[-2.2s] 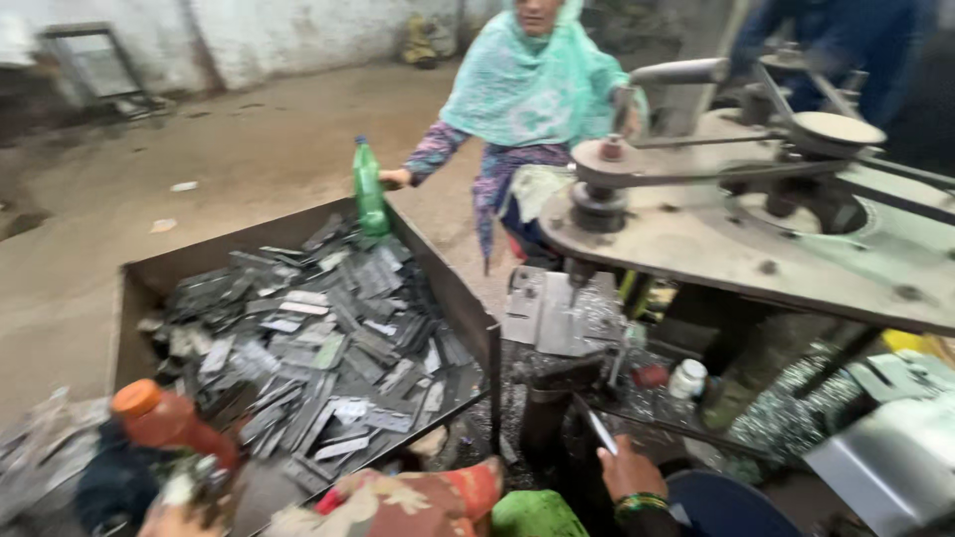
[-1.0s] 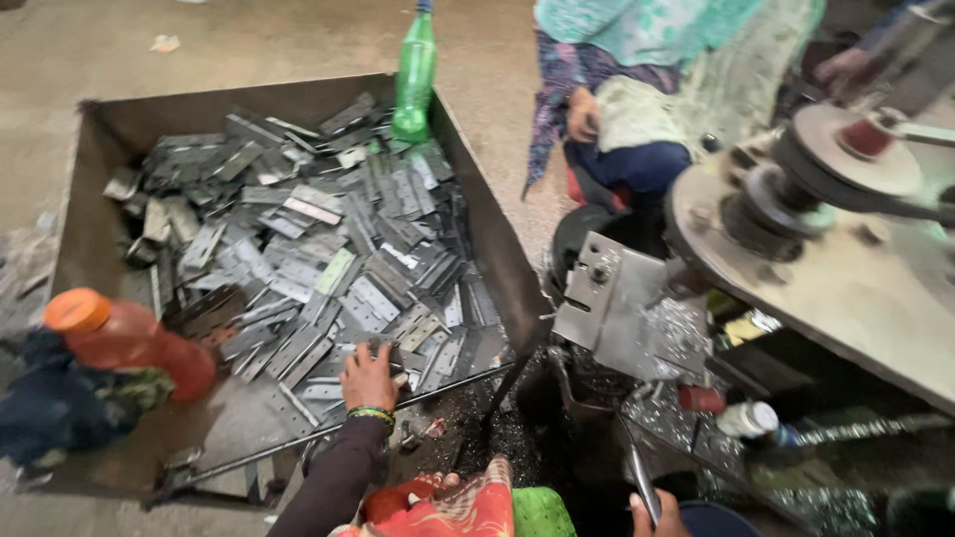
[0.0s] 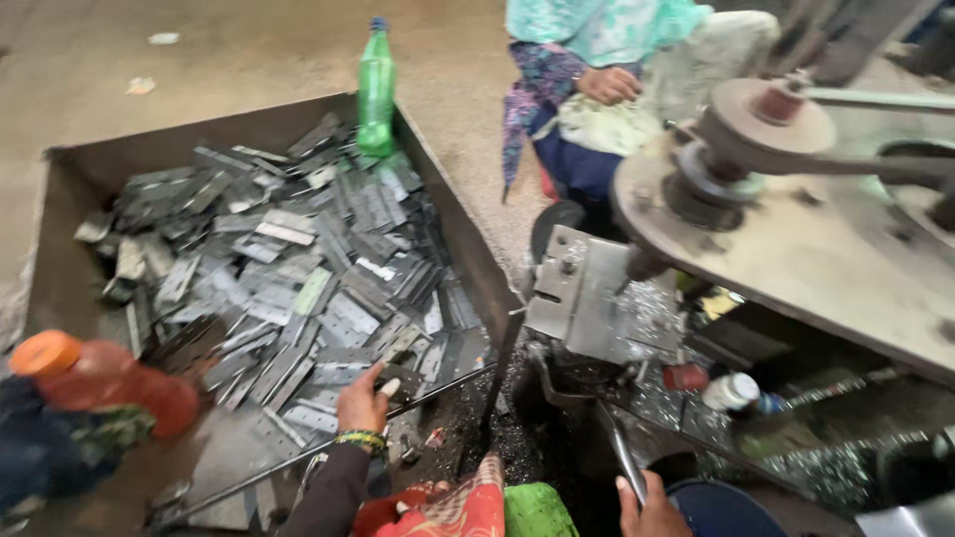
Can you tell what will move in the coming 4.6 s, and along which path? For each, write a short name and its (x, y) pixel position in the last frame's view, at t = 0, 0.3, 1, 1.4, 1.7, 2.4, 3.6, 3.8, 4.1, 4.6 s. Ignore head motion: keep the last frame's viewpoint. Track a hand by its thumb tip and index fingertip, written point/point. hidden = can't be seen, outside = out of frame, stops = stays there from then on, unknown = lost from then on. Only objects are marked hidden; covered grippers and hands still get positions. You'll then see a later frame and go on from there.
steel hinge: (397, 379) (504, 331) (595, 318) (596, 321) (599, 318) (600, 300) (601, 284) (600, 283) (603, 272) (603, 269)
metal lever handle of drill press: (628, 465) (625, 461) (631, 437) (619, 454) (617, 453) (611, 459) (607, 459) (611, 459) (630, 444) (613, 460)
left hand: (384, 389)/(382, 360) (472, 357)/(494, 324) (595, 355)/(588, 324) (590, 355)/(590, 325) (589, 354)/(592, 325) (586, 332)/(595, 301) (594, 313)/(593, 304) (591, 309)/(594, 301) (594, 305)/(597, 298) (594, 300)/(599, 286)
right hand: (623, 482)/(638, 472) (622, 481)/(636, 475) (623, 461)/(653, 457) (613, 479)/(635, 472) (612, 479)/(635, 463) (606, 487)/(635, 462) (606, 490)/(629, 476) (608, 485)/(635, 464) (625, 466)/(648, 466) (614, 488)/(633, 477)

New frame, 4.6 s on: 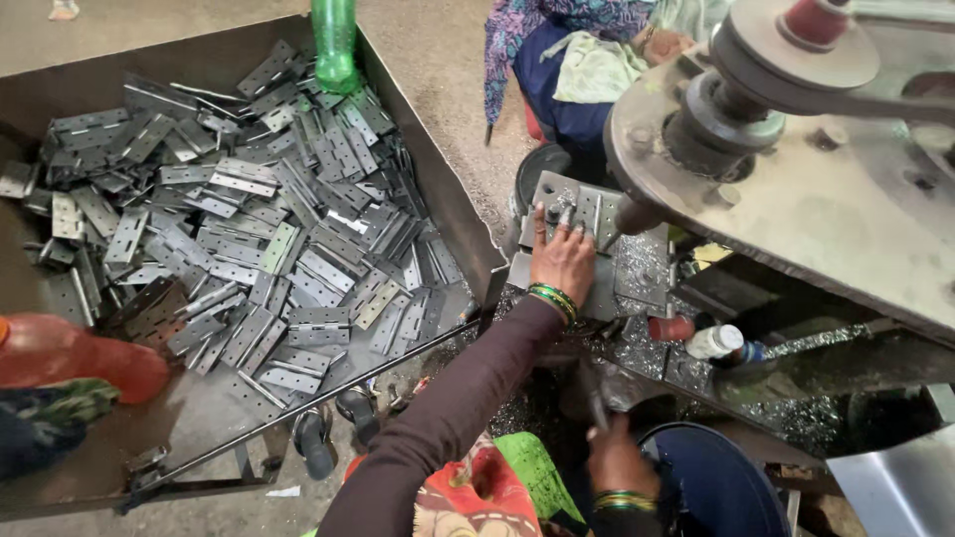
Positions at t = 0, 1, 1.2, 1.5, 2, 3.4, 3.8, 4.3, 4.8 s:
steel hinge: (591, 218) (568, 275) (554, 239) (568, 254) (583, 263) (587, 247) (588, 230) (573, 220) (574, 216)
metal lever handle of drill press: (597, 407) (574, 372) (576, 377) (578, 382) (611, 397) (596, 405) (590, 402) (590, 389) (598, 388)
left hand: (581, 251)/(587, 236) (536, 298)/(557, 276) (546, 267)/(549, 238) (561, 320)/(576, 285) (590, 300)/(576, 254) (578, 274)/(581, 258) (578, 267)/(582, 246) (568, 248)/(568, 245) (563, 245)/(568, 242)
right hand: (597, 434)/(615, 422) (576, 410)/(594, 406) (579, 413)/(595, 410) (579, 417)/(596, 419) (604, 420)/(626, 418) (589, 435)/(614, 421) (590, 433)/(610, 424) (588, 425)/(609, 422) (595, 407)/(613, 409)

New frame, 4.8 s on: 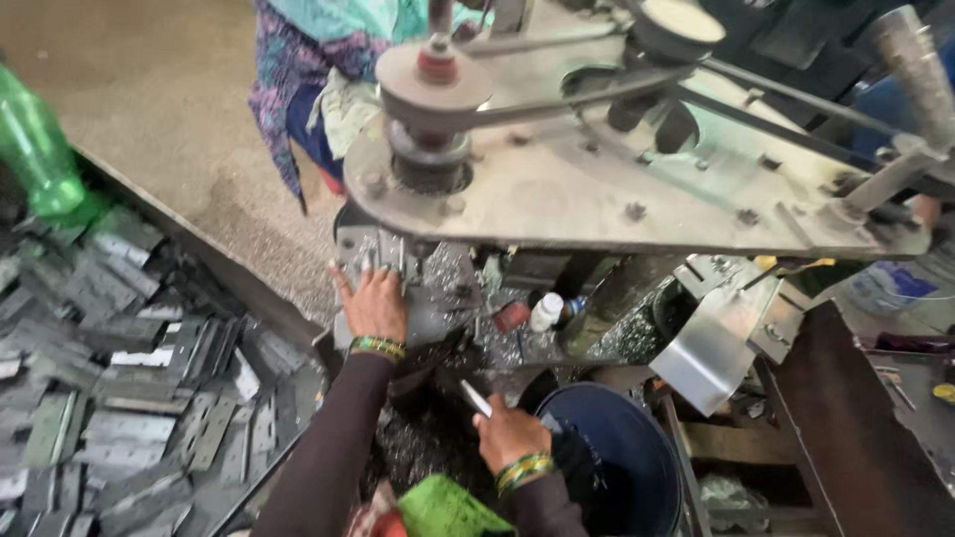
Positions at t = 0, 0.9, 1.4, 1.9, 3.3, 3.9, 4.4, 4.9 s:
steel hinge: (210, 436) (210, 436) (210, 436) (210, 436) (214, 414) (316, 354) (402, 317) (406, 298)
metal lever handle of drill press: (476, 398) (465, 423) (491, 408) (498, 400) (515, 390) (510, 408) (495, 404) (489, 410)
left hand: (391, 286)/(395, 281) (382, 300)/(388, 273) (407, 297)/(403, 273) (415, 299)/(410, 283) (230, 416)/(219, 407) (337, 362)/(327, 347) (430, 350)/(419, 324) (427, 325)/(412, 294)
right hand: (480, 417)/(496, 410) (481, 452)/(494, 429) (496, 431)/(511, 411) (501, 423)/(518, 413) (514, 401)/(523, 386) (513, 427)/(522, 408) (494, 431)/(518, 413) (493, 431)/(506, 410)

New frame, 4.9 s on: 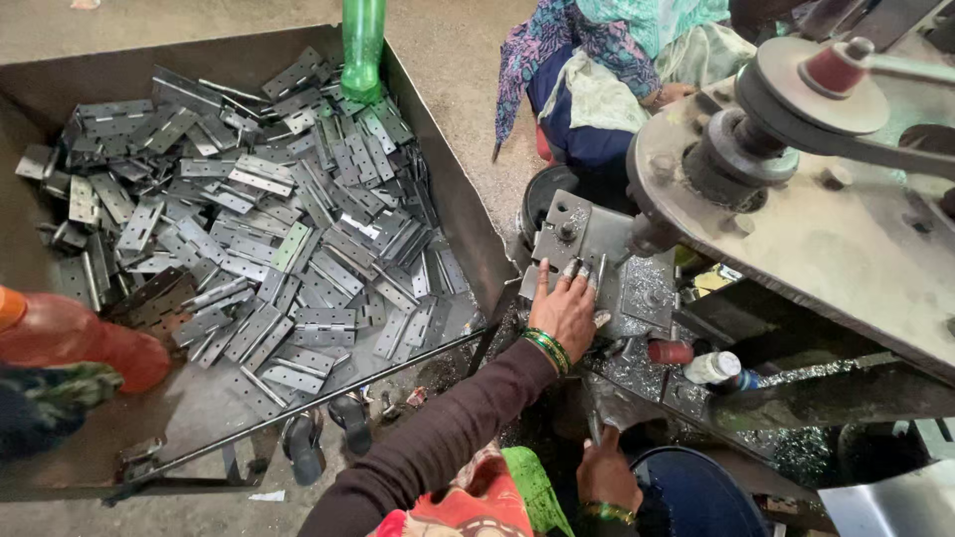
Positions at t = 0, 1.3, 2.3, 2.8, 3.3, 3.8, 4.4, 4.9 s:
steel hinge: (592, 283) (597, 269) (597, 265) (599, 248) (605, 244) (605, 237) (599, 312) (611, 278)
metal lever handle of drill press: (594, 422) (593, 427) (617, 408) (594, 427) (594, 425) (590, 435) (613, 425) (613, 422)
left hand: (588, 315)/(587, 280) (579, 301)/(583, 286) (584, 300)/(582, 298) (583, 280)/(584, 279) (597, 275)/(593, 273) (592, 268)/(595, 256) (581, 343)/(591, 304) (609, 301)/(609, 277)
right hand: (590, 444)/(610, 433) (587, 451)/(612, 436) (612, 424)/(633, 419) (588, 456)/(609, 441) (587, 455)/(609, 445) (589, 458)/(608, 447) (608, 442)/(625, 435) (606, 444)/(625, 435)

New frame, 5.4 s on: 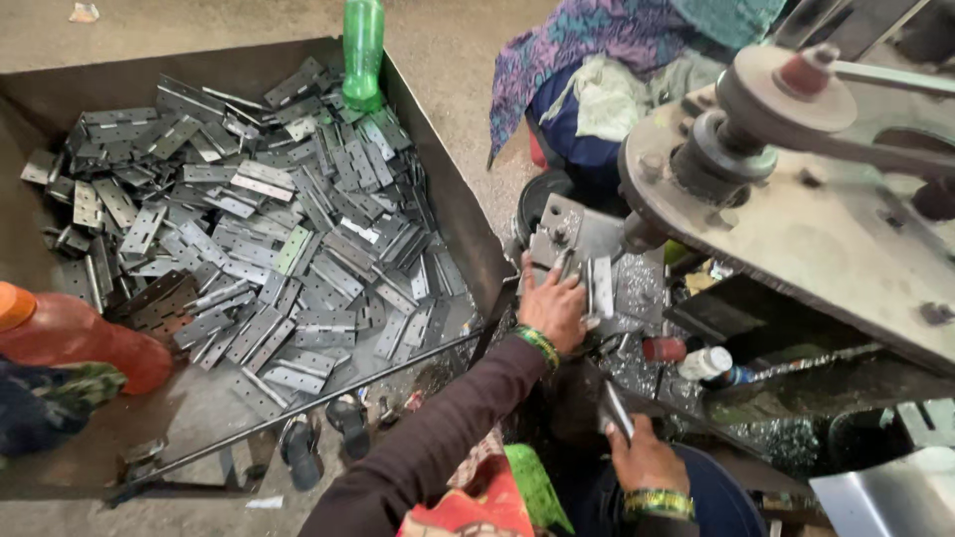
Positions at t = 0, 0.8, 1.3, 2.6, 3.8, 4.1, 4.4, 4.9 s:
metal lever handle of drill press: (618, 412) (618, 413) (597, 432) (589, 421) (569, 426) (594, 426) (589, 420) (583, 427)
left hand: (586, 321)/(575, 291) (603, 336)/(578, 280) (581, 312)/(582, 285) (573, 331)/(578, 298) (584, 331)/(581, 295) (585, 332)/(580, 294) (585, 326)/(583, 293) (579, 311)/(578, 283)
right hand: (610, 428)/(632, 425) (612, 429)/(633, 428) (590, 454)/(609, 454) (587, 447)/(609, 432) (561, 467)/(583, 458) (591, 454)/(615, 448) (585, 446)/(608, 436) (578, 453)/(606, 430)

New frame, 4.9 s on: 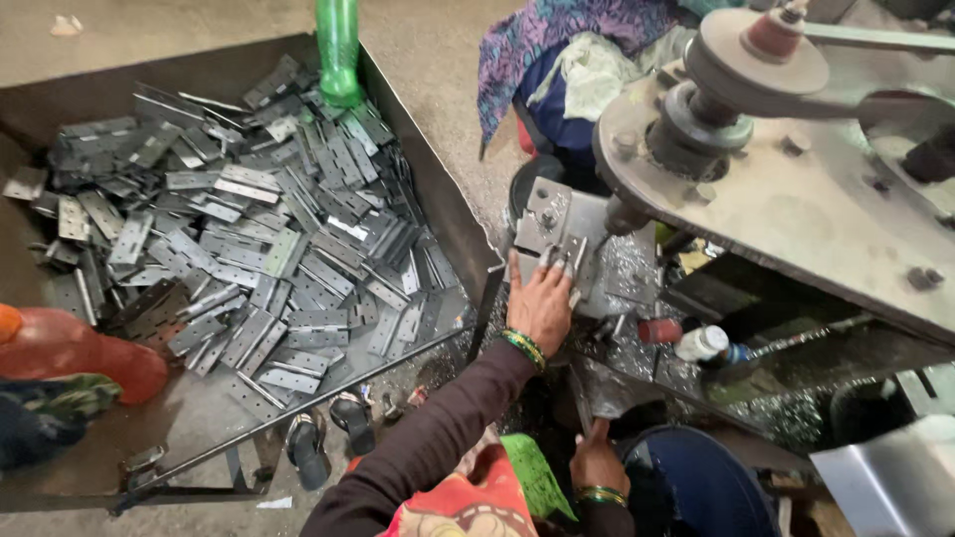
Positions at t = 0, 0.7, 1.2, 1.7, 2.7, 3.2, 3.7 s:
steel hinge: (573, 264) (579, 251) (585, 235) (583, 238) (581, 226) (583, 229) (495, 317)
metal lever handle of drill press: (583, 412) (588, 410) (586, 408) (606, 395) (605, 398) (607, 411) (616, 399)
left hand: (571, 296)/(569, 268) (568, 282)/(570, 271) (572, 267)/(574, 255) (572, 268)/(574, 265) (571, 266)/(575, 253) (584, 272)/(589, 254) (489, 349)/(499, 320)
right hand: (580, 437)/(606, 413) (583, 437)/(606, 421) (579, 432)/(603, 412) (599, 414)/(622, 410) (600, 427)/(619, 419) (602, 441)/(625, 430) (601, 393)/(610, 395)

